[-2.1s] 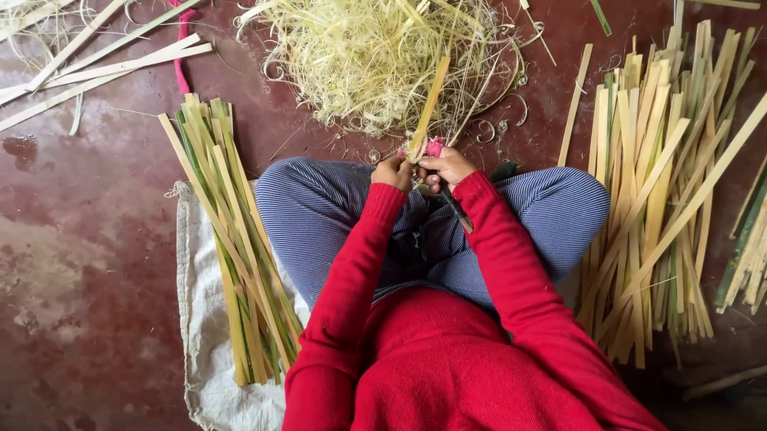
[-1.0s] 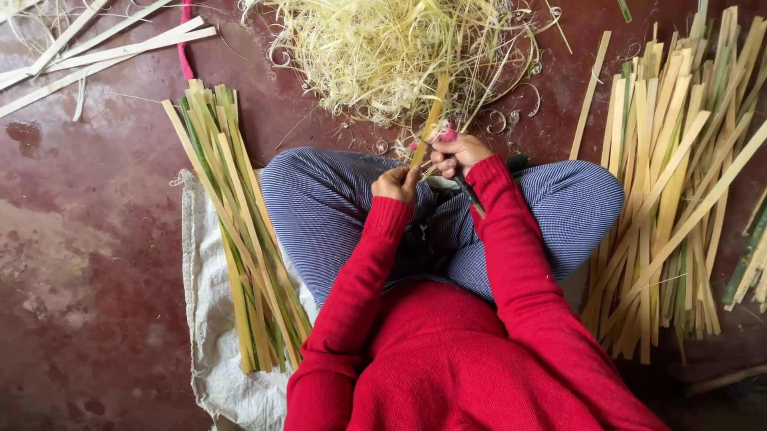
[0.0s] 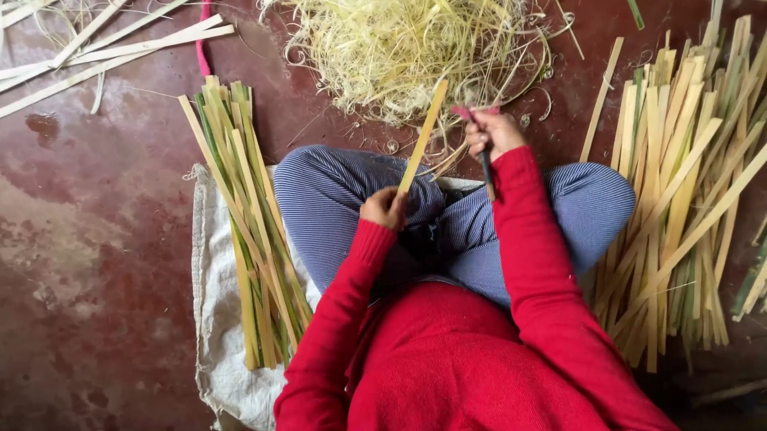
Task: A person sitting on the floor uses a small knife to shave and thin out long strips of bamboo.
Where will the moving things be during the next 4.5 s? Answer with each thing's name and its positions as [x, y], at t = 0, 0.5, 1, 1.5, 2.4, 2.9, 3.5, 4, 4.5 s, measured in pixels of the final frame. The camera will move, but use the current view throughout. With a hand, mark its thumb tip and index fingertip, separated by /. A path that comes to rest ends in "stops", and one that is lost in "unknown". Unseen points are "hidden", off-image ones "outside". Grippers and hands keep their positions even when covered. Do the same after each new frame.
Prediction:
small dark-handled knife: [485, 162] [457, 186] [475, 168] [493, 146] [523, 56] [463, 198] [472, 180] [498, 135] [486, 169]
long flat bamboo strip: [412, 165] [434, 123] [427, 165] [404, 163] [393, 149] [406, 142] [424, 154] [412, 183] [358, 103]
left hand: [404, 193]/[404, 192] [421, 161]/[417, 159] [414, 193]/[412, 191] [390, 202]/[393, 189] [390, 171]/[393, 170] [401, 166]/[403, 170] [417, 180]/[417, 183] [396, 213]/[397, 215] [349, 139]/[352, 142]
right hand: [477, 103]/[478, 113] [429, 153]/[435, 150] [447, 131]/[452, 130] [503, 72]/[477, 92] [482, 16]/[470, 0] [431, 159]/[427, 154] [441, 144]/[442, 140] [496, 95]/[497, 93] [450, 136]/[462, 111]

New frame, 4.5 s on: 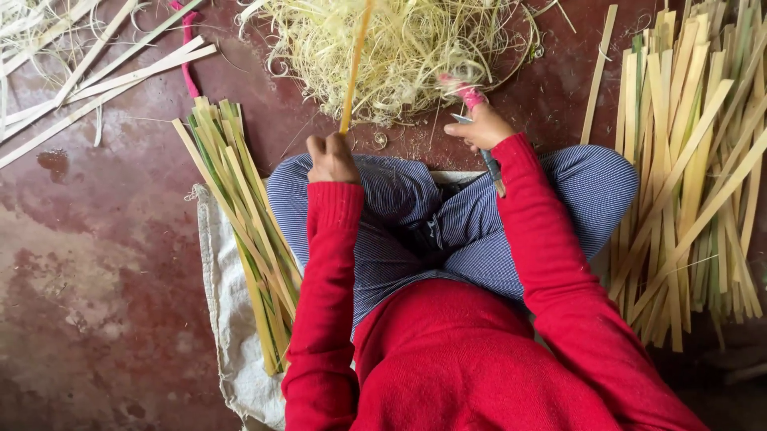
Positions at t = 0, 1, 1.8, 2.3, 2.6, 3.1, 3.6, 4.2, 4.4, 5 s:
small dark-handled knife: [487, 156] [509, 127] [471, 163] [466, 175] [461, 175] [476, 161] [472, 170] [512, 173] [552, 174] [487, 176]
long flat bamboo strip: [349, 102] [331, 89] [437, 126] [444, 110] [421, 153] [441, 129] [438, 142] [445, 176] [459, 189] [409, 231]
heap of curly bamboo shavings: [389, 48] [389, 48] [389, 48] [389, 48] [389, 48] [389, 48] [388, 33] [363, 67] stops
left hand: [344, 139]/[347, 141] [355, 112]/[345, 101] [382, 131]/[372, 106] [439, 123]/[432, 121] [399, 66]/[404, 71] [410, 136]/[403, 101] [383, 106]/[361, 104] [291, 188]/[275, 178] [265, 207]/[258, 194] [276, 250]/[267, 231]
right hand: [446, 125]/[456, 98] [545, 57]/[521, 45] [442, 119]/[449, 125] [430, 141]/[432, 139] [428, 146]/[426, 147] [450, 117]/[454, 126] [452, 125]/[457, 132] [499, 123]/[495, 126] [540, 119]/[552, 123] [463, 122]/[449, 124]

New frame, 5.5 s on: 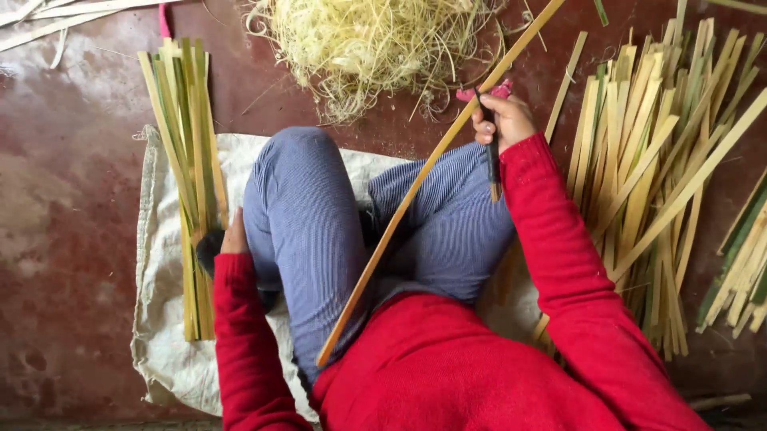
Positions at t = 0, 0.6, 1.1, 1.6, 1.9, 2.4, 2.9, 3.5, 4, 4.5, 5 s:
small dark-handled knife: [491, 146] [499, 139] [481, 146] [486, 134] [473, 157] [452, 180] [446, 172] [464, 154] [461, 155] [475, 149] [479, 153]
long flat bamboo strip: [423, 175] [423, 169] [408, 168] [423, 150] [422, 138] [430, 111] [425, 118] [413, 149] [403, 166] [406, 179] [430, 149]
left hand: [256, 218]/[250, 192] [293, 157]/[284, 159] [277, 184]/[272, 211] [391, 194]/[389, 197] [399, 176]/[402, 177] [414, 154]/[409, 154] [405, 161]/[402, 160] [389, 189]/[389, 189] [382, 209]/[379, 208] [378, 231]/[378, 233] [422, 169]/[419, 173]
right hand: [483, 92]/[485, 99] [483, 91]/[496, 101] [467, 88]/[478, 93] [487, 73]/[500, 81] [455, 107]/[461, 103] [421, 144]/[426, 142] [415, 140]/[411, 132] [436, 124]/[431, 108] [431, 129]/[424, 115] [449, 118]/[450, 115] [456, 119]/[461, 116]

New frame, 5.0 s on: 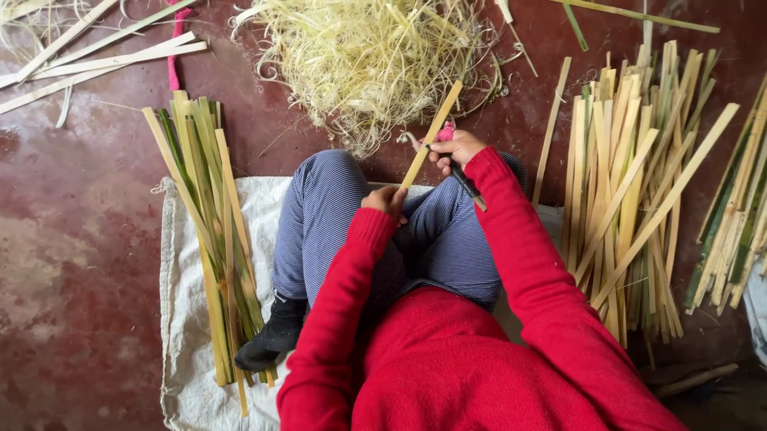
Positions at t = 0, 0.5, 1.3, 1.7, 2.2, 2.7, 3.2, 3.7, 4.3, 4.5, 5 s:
small dark-handled knife: [458, 175] [462, 179] [473, 170] [469, 176] [461, 181] [462, 186] [463, 177] [468, 176] [464, 171] [473, 162] [448, 192]
long flat bamboo strip: [411, 175] [412, 189] [392, 205] [426, 145] [424, 157] [409, 194] [394, 226] [409, 186] [422, 149] [417, 161] [404, 161]
left hand: [406, 194]/[402, 198] [403, 215]/[401, 216] [385, 237]/[389, 241] [424, 165]/[425, 167] [420, 179]/[420, 181] [403, 219]/[399, 218] [377, 263]/[380, 267] [402, 211]/[399, 212] [414, 166]/[413, 167] [406, 183]/[406, 185] [395, 180]/[396, 184]
right hand: [433, 144]/[437, 141] [439, 151]/[443, 149] [455, 126]/[463, 133] [444, 142]/[448, 143] [431, 151]/[439, 147] [431, 154]/[436, 153] [439, 141]/[446, 143] [448, 135]/[455, 139] [432, 135]/[438, 134] [449, 123]/[458, 121] [415, 154]/[414, 150]

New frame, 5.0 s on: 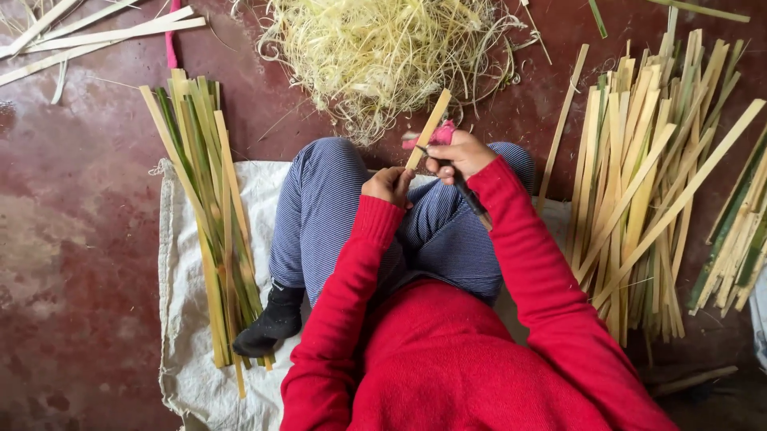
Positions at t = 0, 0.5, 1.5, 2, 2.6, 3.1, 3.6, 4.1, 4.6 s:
small dark-handled knife: [461, 188] [466, 189] [462, 195] [448, 199] [445, 180] [453, 164] [474, 131] [430, 175] [433, 170]
long flat bamboo strip: [417, 153] [419, 154] [415, 160] [415, 141] [405, 148] [403, 160] [395, 163] [398, 123] [404, 119]
left hand: [407, 173]/[408, 177] [409, 177]/[410, 183] [408, 176]/[407, 185] [396, 171]/[390, 176] [392, 168]/[389, 177] [393, 181]/[390, 191] [379, 191]/[377, 197] [386, 160]/[384, 158] [395, 145]/[394, 161]
right hand: [429, 147]/[428, 143] [428, 148]/[425, 140] [437, 153]/[438, 151] [414, 167]/[416, 163] [416, 150]/[419, 147] [428, 126]/[429, 122] [468, 87]/[462, 85] [406, 143]/[405, 139] [404, 139]/[405, 128]

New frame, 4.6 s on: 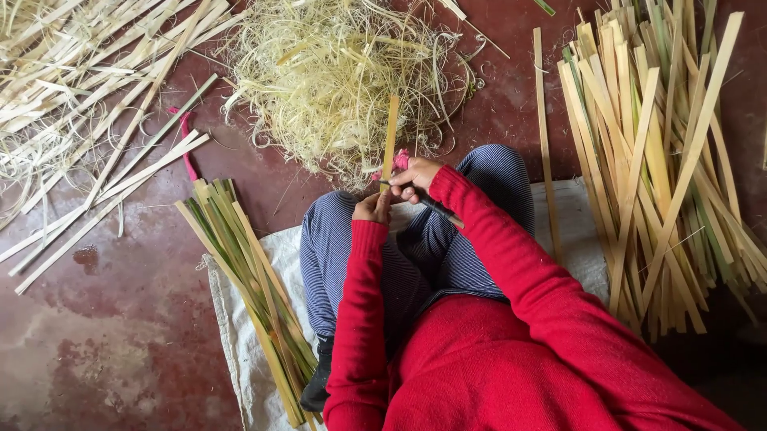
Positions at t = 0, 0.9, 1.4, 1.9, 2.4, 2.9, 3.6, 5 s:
small dark-handled knife: [428, 202] [447, 187] [447, 171] [448, 226] [437, 225] [421, 215] [418, 217] [445, 222]
long flat bamboo strip: [387, 165] [399, 209] [370, 212] [390, 157] [377, 154] [384, 164] [385, 164] [401, 184]
left hand: [386, 190]/[391, 204] [391, 237]/[403, 250] [384, 241]/[378, 244] [407, 195]/[396, 191] [393, 197]/[386, 192] [392, 199]/[393, 183] [393, 202]/[392, 186] [396, 215]/[396, 219]
right hand: [392, 183]/[389, 174] [411, 166]/[415, 162] [437, 153]/[431, 132] [441, 200]/[435, 187] [433, 228]/[421, 201] [429, 225]/[431, 208] [428, 219]/[431, 208] [409, 191]/[412, 194]

